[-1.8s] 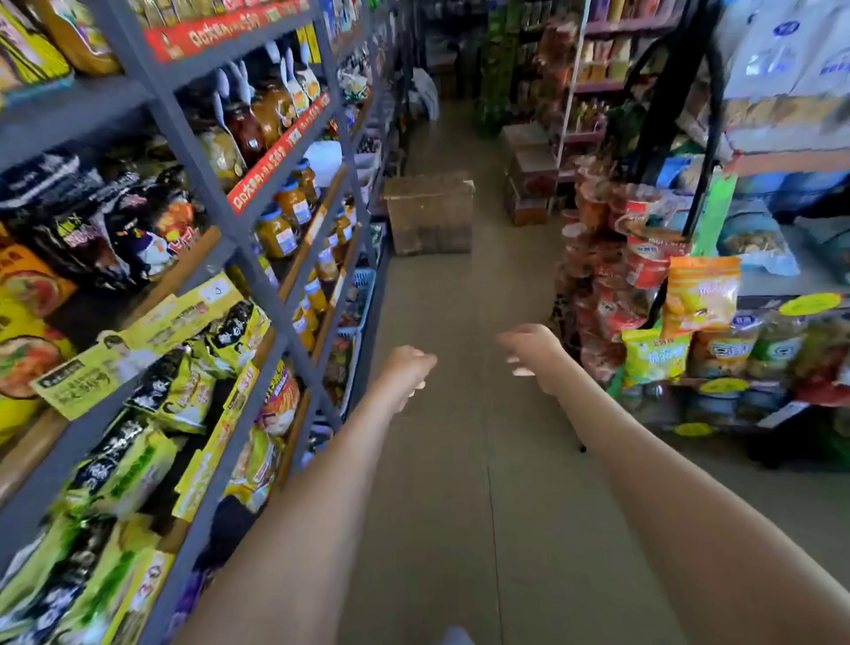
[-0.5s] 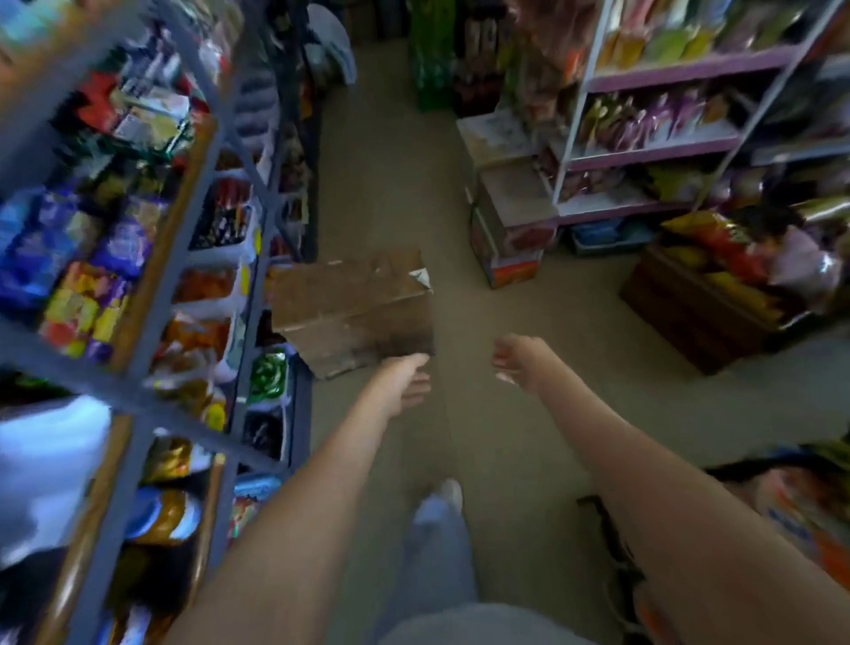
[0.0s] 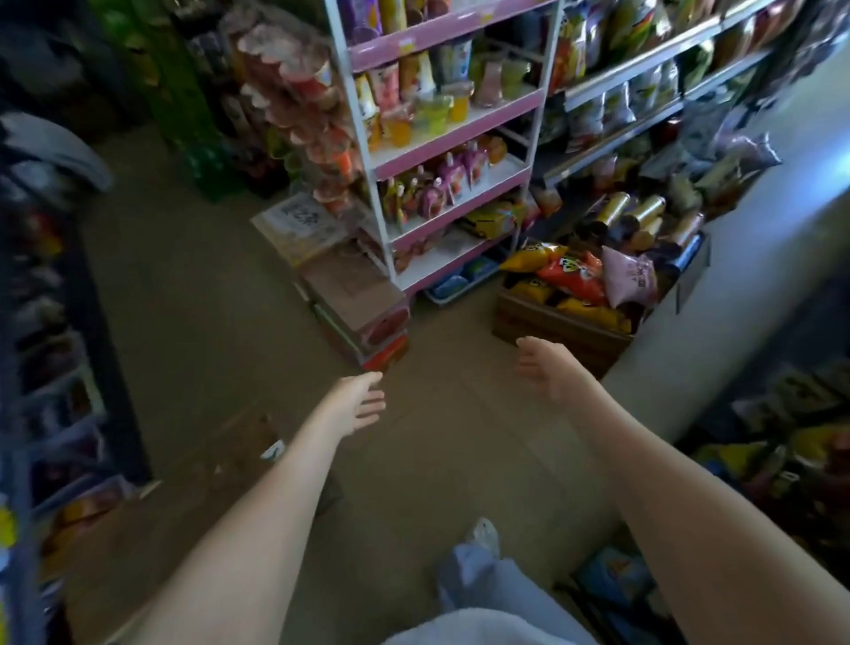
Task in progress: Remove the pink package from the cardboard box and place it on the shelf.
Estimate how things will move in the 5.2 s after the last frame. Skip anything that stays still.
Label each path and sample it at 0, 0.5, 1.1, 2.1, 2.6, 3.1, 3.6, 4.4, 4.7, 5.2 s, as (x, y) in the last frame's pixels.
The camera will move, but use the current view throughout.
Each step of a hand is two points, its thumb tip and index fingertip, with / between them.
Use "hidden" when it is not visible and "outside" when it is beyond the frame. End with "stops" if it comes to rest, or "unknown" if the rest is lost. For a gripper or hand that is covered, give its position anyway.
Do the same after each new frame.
pink corn stick bag: hidden (731, 146) (731, 146) (731, 146) (731, 146) (731, 146) (731, 146) (723, 144) (726, 145) (758, 109)
pink corn stick bag: hidden hidden hidden (712, 127) (712, 127) (712, 127) (712, 127) (701, 134) (703, 133) (740, 94)
left hand: (381, 377)/(380, 384) (503, 237)/(498, 245) (672, 157)/(662, 171) (793, 82)/(786, 92) (814, 64)/(802, 78) (796, 64)/(796, 66) (780, 73)/(779, 83) (743, 136)/(731, 145) (742, 139)/(734, 143) (776, 106)/(769, 102)
right hand: (516, 340)/(516, 347) (601, 215)/(604, 221) (761, 150)/(755, 169) outside outside (828, 41)/(836, 39) (771, 62)/(764, 71) (716, 135)/(690, 129) (719, 139)/(692, 128) (752, 105)/(732, 88)

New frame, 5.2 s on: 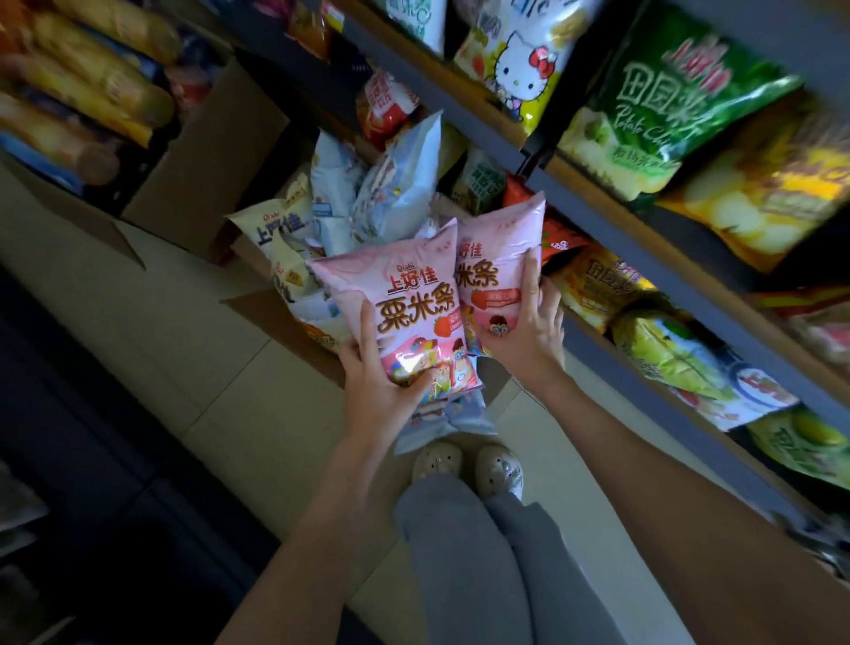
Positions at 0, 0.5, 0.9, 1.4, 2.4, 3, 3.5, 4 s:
pink corn stick bag: (405, 309) (608, 58) hidden hidden hidden hidden hidden hidden
pink corn stick bag: (498, 273) outside hidden hidden hidden hidden hidden hidden
left hand: (436, 372)/(370, 301) (602, 382)/outside unknown
right hand: (467, 318)/(533, 251) outside unknown

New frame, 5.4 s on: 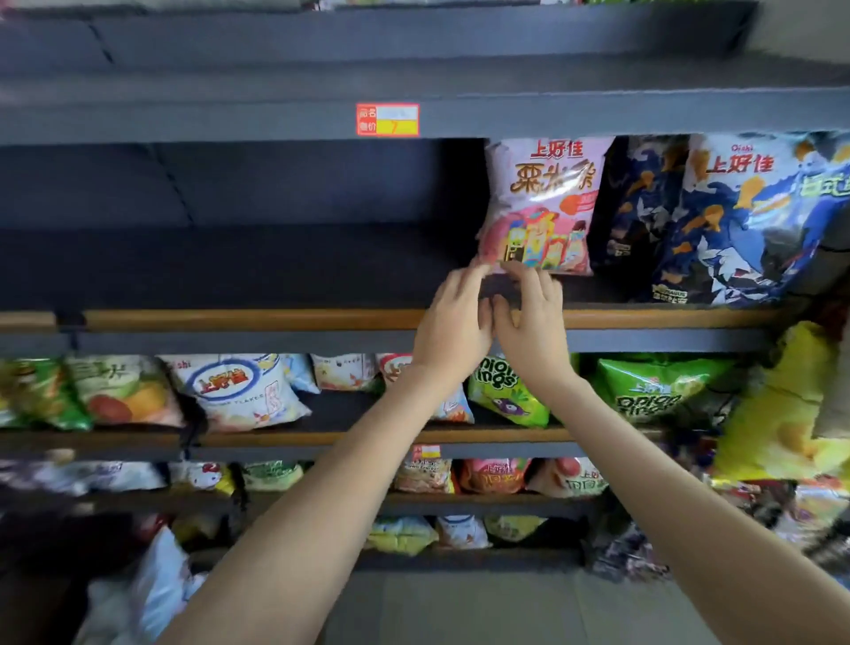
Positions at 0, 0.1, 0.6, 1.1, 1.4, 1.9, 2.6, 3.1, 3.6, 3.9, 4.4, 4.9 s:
left hand: (482, 302)/(487, 266) (446, 339)/(448, 307) outside outside outside outside outside outside outside outside outside outside
right hand: (505, 301)/(505, 270) (468, 335)/(462, 306) (245, 566)/(237, 553) outside outside outside outside outside outside outside outside outside

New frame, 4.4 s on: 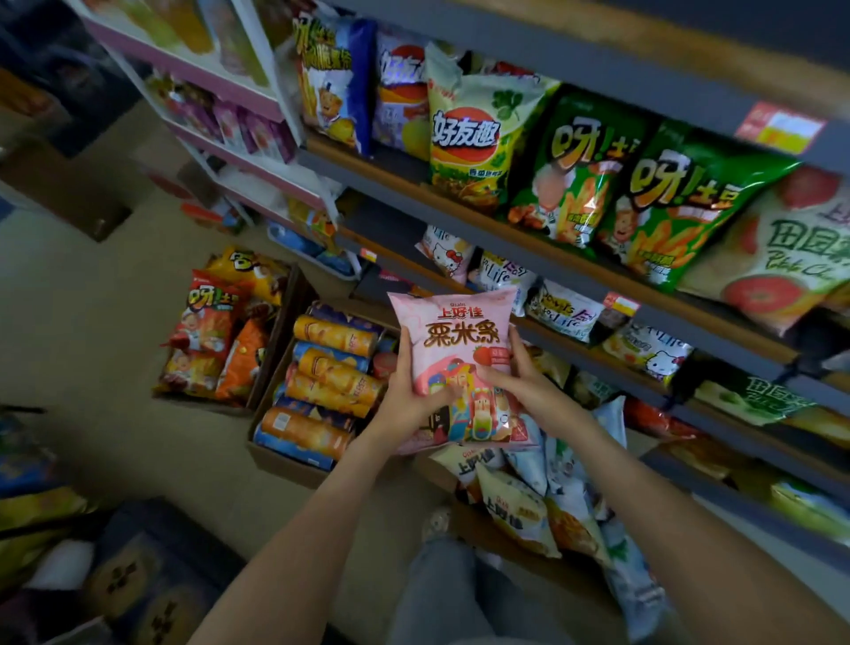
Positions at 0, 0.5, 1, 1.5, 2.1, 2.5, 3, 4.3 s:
pink corn stick bag: (462, 366) (489, 325) (709, 168) outside outside outside outside hidden
left hand: (452, 394)/(407, 332) (481, 360)/(437, 283) (701, 249)/(624, 88) outside outside outside unknown
right hand: (472, 371)/(500, 320) (494, 349)/(542, 284) (713, 239)/(849, 86) outside outside outside unknown

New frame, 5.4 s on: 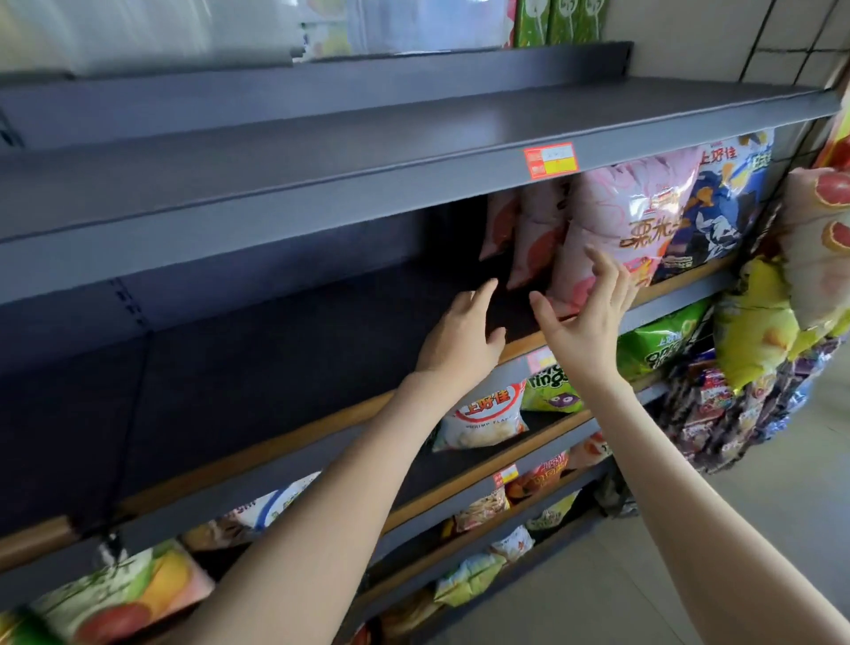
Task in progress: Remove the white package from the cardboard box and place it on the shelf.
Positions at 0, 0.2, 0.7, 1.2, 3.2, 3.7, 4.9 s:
left hand: (501, 324)/(495, 272) (381, 399)/(383, 359) outside outside outside outside outside
right hand: (538, 290)/(586, 251) (399, 391)/(415, 350) outside outside outside outside outside/(268, 640)

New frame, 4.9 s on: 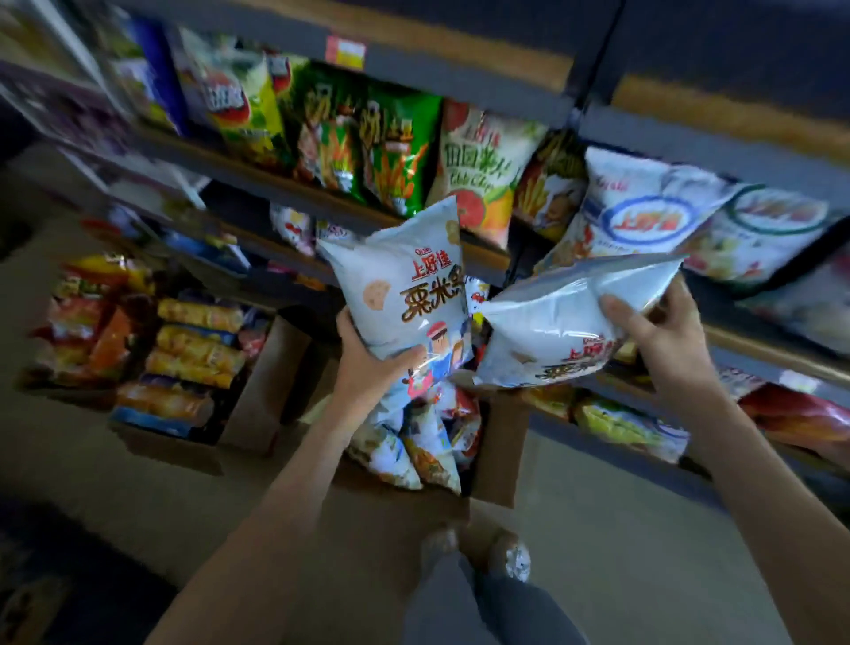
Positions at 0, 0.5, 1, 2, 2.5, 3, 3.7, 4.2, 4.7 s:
pale blue-white corn stick bag: (405, 303) (554, 156) outside outside outside outside outside outside outside
pale blue-white corn stick bag: (571, 323) (842, 206) outside outside outside outside outside outside outside
left hand: (425, 349)/(367, 300) (568, 250)/(468, 125) outside/(785, 108) outside outside outside outside outside outside
right hand: (603, 300)/(622, 269) outside outside outside outside outside outside outside outside

